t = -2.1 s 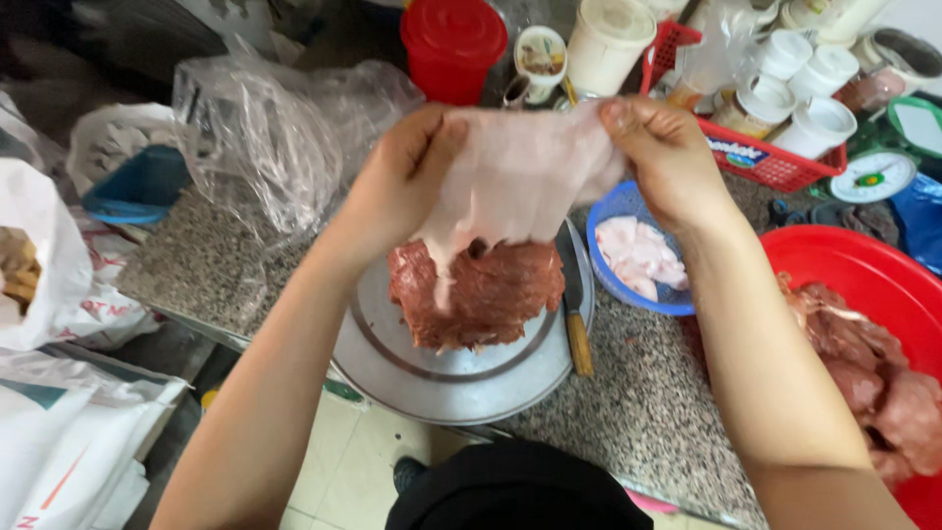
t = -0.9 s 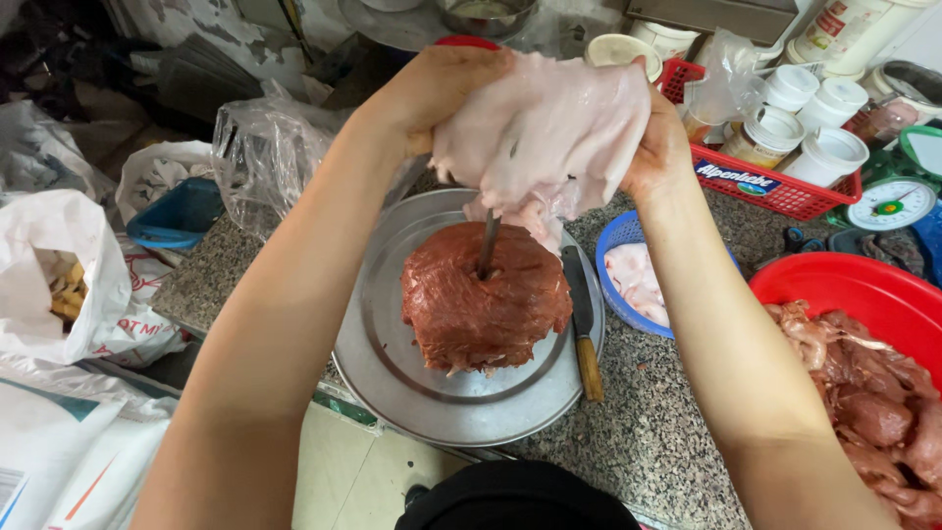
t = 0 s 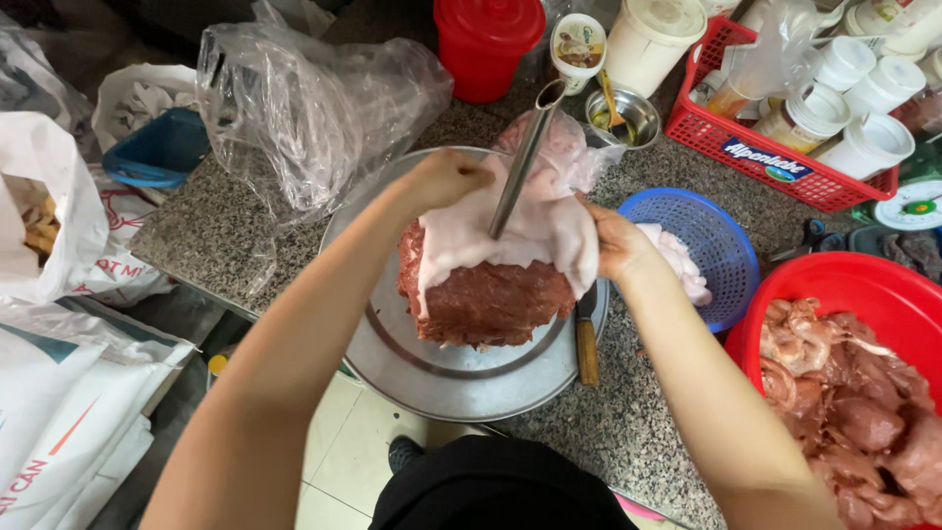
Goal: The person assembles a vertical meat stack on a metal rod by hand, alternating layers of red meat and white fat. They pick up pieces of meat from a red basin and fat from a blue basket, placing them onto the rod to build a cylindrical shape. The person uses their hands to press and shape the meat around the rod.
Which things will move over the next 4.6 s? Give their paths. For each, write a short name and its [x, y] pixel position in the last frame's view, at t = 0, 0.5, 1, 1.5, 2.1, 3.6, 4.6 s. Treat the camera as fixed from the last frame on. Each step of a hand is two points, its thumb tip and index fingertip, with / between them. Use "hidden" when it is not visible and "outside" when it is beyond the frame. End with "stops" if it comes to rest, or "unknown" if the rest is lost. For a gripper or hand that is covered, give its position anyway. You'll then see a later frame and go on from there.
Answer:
large white fat sheet: [508, 233] [498, 228] [493, 234] [503, 229] [526, 240] [536, 237] [536, 240]
knife with wooden handle: [586, 324] [586, 324] [586, 324] [586, 324] [586, 324] [599, 297] [587, 284]
left hand: [489, 181]/[486, 182] [462, 178]/[466, 175] [477, 295]/[478, 281] [490, 234]/[475, 237] [473, 268]/[472, 279] [497, 227]/[467, 231] [493, 196]/[492, 201]
right hand: [578, 199]/[559, 197] [576, 212]/[560, 206] [561, 246]/[588, 206] [579, 237]/[581, 211] [599, 275]/[607, 250] [585, 344]/[608, 322] [600, 358]/[602, 327]

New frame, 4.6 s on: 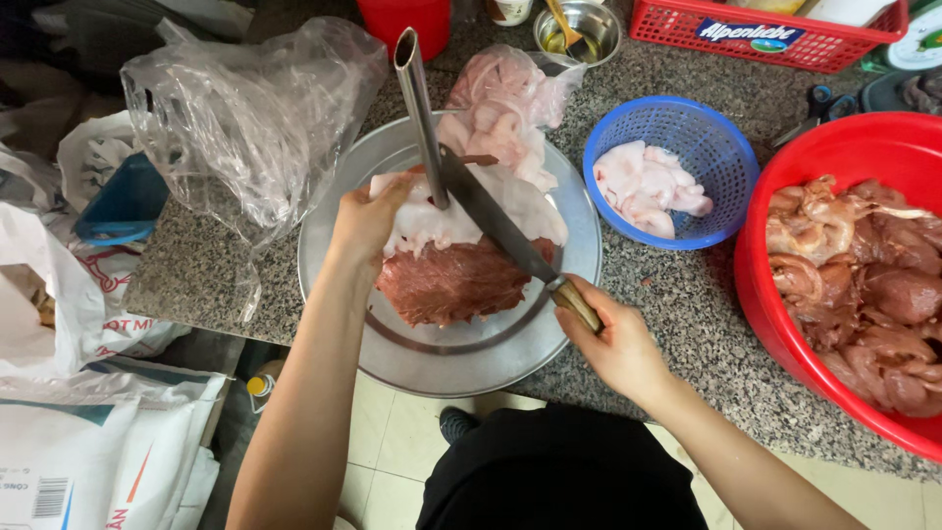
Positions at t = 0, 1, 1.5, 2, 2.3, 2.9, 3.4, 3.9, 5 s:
large white fat sheet: [468, 211] [457, 207] [459, 199] [458, 200] [462, 186] [421, 33] [390, 107] [403, 149] [438, 239]
knife with wooden handle: [523, 247] [513, 256] [562, 272] [499, 243] [550, 186] [593, 209] [565, 211] [578, 252] [578, 252]
left hand: [405, 181]/[411, 184] [386, 174]/[394, 179] [378, 167]/[391, 170] [377, 162]/[392, 163] [384, 141]/[404, 136] outside [312, 36]/[357, 57] [358, 61]/[383, 84] [365, 227]/[373, 204]
right hand: [559, 319]/[556, 284] [568, 313]/[561, 278] [638, 334]/[628, 294] [567, 306]/[560, 273] [582, 261]/[577, 250] [604, 262]/[603, 249] [586, 271]/[593, 237] [567, 224]/[557, 183] [454, 207]/[457, 205]

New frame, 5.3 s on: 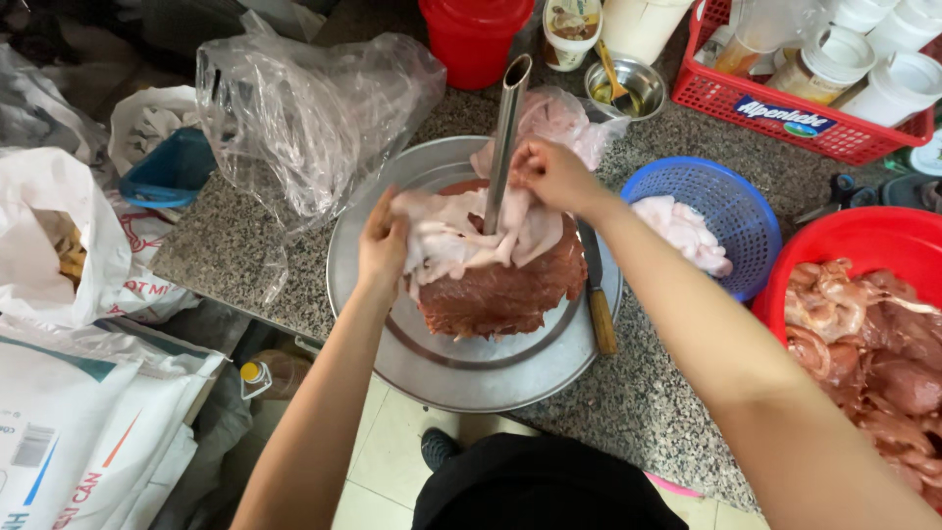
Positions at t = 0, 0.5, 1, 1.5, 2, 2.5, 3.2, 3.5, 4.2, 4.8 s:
large white fat sheet: [474, 236] [473, 234] [497, 228] [499, 228] [495, 235] [483, 248] [479, 248] [486, 252] [506, 245] [435, 242]
left hand: [402, 218]/[391, 194] [504, 292]/[512, 264] [540, 256]/[536, 256] [573, 254]/[561, 232] [581, 259]/[572, 250] [490, 294]/[486, 266] [490, 327]/[480, 301] [452, 326]/[445, 298] [507, 332]/[519, 283] [643, 374]/[659, 346]
right hand: [511, 181]/[515, 171] [537, 220]/[529, 181] [552, 192]/[540, 168] [568, 208]/[555, 184] [576, 192]/[566, 171] [505, 215]/[504, 198] [480, 195]/[478, 197] [457, 205]/[465, 192] [539, 342]/[540, 302] [894, 379]/[893, 362]

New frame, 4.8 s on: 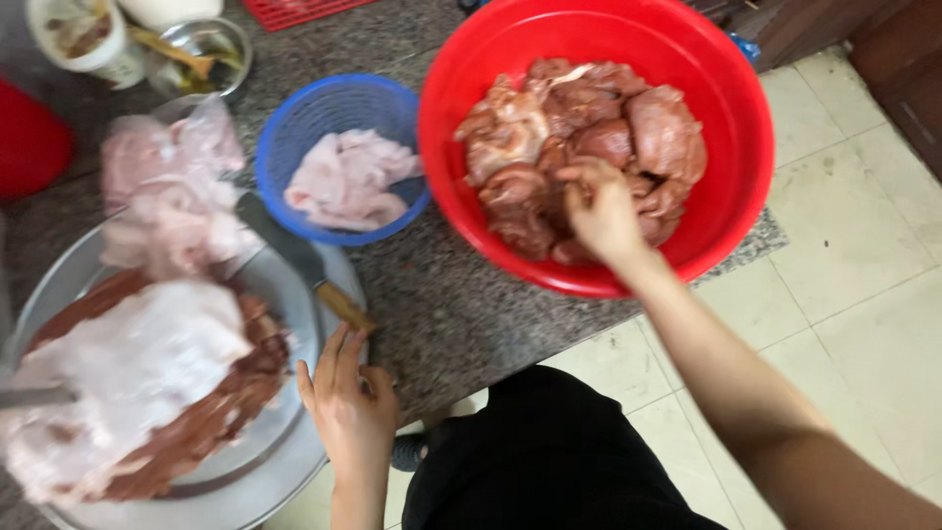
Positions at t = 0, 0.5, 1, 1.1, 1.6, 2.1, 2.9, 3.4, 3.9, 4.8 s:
thin slice of red meat: hidden [609, 217] [609, 218] [608, 220] [619, 198] [608, 175] [567, 189] [553, 142] [386, 196] outside
left hand: [369, 370]/[361, 335] [416, 333]/[413, 303] [429, 324]/[429, 298] [431, 324]/[431, 298] [444, 301]/[447, 280] [538, 187]/[557, 182] [550, 183]/[550, 178] [450, 134]/[443, 120] [166, 240]/[124, 213] outside
right hand: [572, 187]/[563, 173] [621, 251]/[603, 194] [641, 236]/[630, 200] [631, 237]/[630, 207] [639, 190]/[633, 184] [638, 121]/[615, 116] [574, 204]/[582, 174] [636, 116]/[633, 99] [500, 49]/[487, 25] outside

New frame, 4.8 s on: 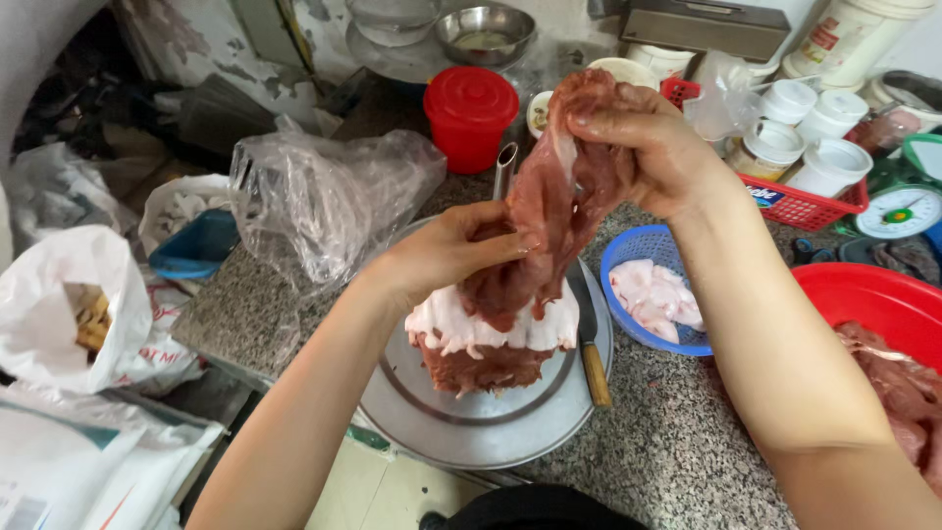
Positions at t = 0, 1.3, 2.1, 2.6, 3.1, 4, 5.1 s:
thin slice of red meat: [552, 199] [490, 199] [476, 276] [472, 256] [467, 264] [477, 263] [463, 307]
meat stack on metal rod: [486, 346] [486, 346] [486, 346] [486, 346] [486, 346] [486, 346] [460, 317]
left hand: [527, 241]/[533, 239] [450, 164]/[454, 175] [403, 225]/[399, 228] [422, 251]/[415, 230] [412, 278]/[413, 260] [442, 293]/[437, 257] [406, 274]/[409, 283]
right hand: [584, 120]/[572, 107] [550, 148]/[534, 144] [515, 211]/[519, 202] [457, 303]/[456, 283] [435, 323]/[435, 292] [492, 373]/[479, 355] [540, 349]/[492, 335]

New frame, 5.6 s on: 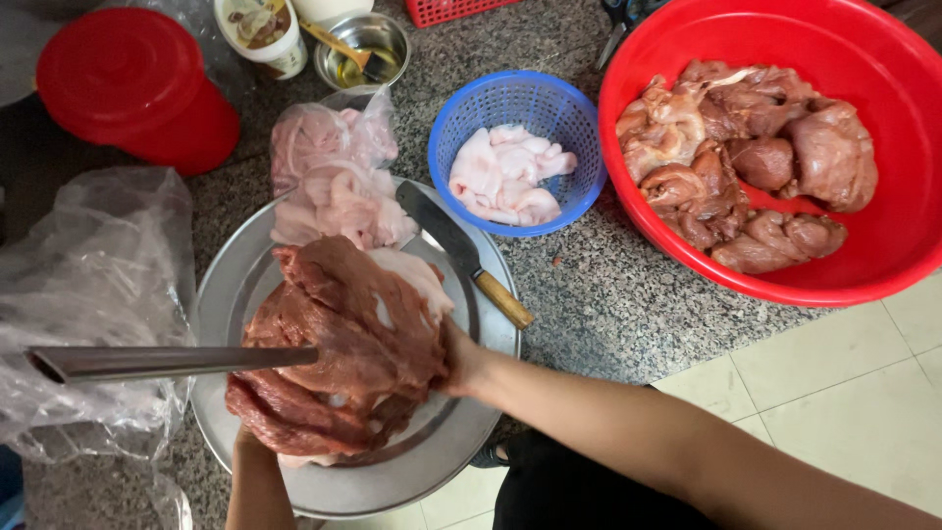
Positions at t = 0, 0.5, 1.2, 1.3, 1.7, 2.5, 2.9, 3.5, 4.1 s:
thin slice of red meat: [341, 346] [347, 359] [337, 360] [339, 359] [324, 368] stops
small white fat piece: hidden hidden hidden hidden [521, 192] [513, 123] [512, 199] [469, 307] [378, 411]
left hand: [264, 351]/[287, 345] [325, 469]/[355, 426] [324, 431]/[349, 396] [317, 443]/[332, 408] [341, 475]/[334, 463] [387, 444]/[364, 434] [490, 306]/[466, 276] [479, 321]/[464, 318] [333, 406]/[354, 393]
right hand: [443, 306]/[393, 332] [435, 267]/[414, 284] [461, 296]/[437, 304] [470, 288]/[458, 304] [520, 220]/[519, 218] [491, 89]/[495, 101] [495, 142]/[475, 155] [444, 294]/[432, 276] [412, 366]/[411, 366]

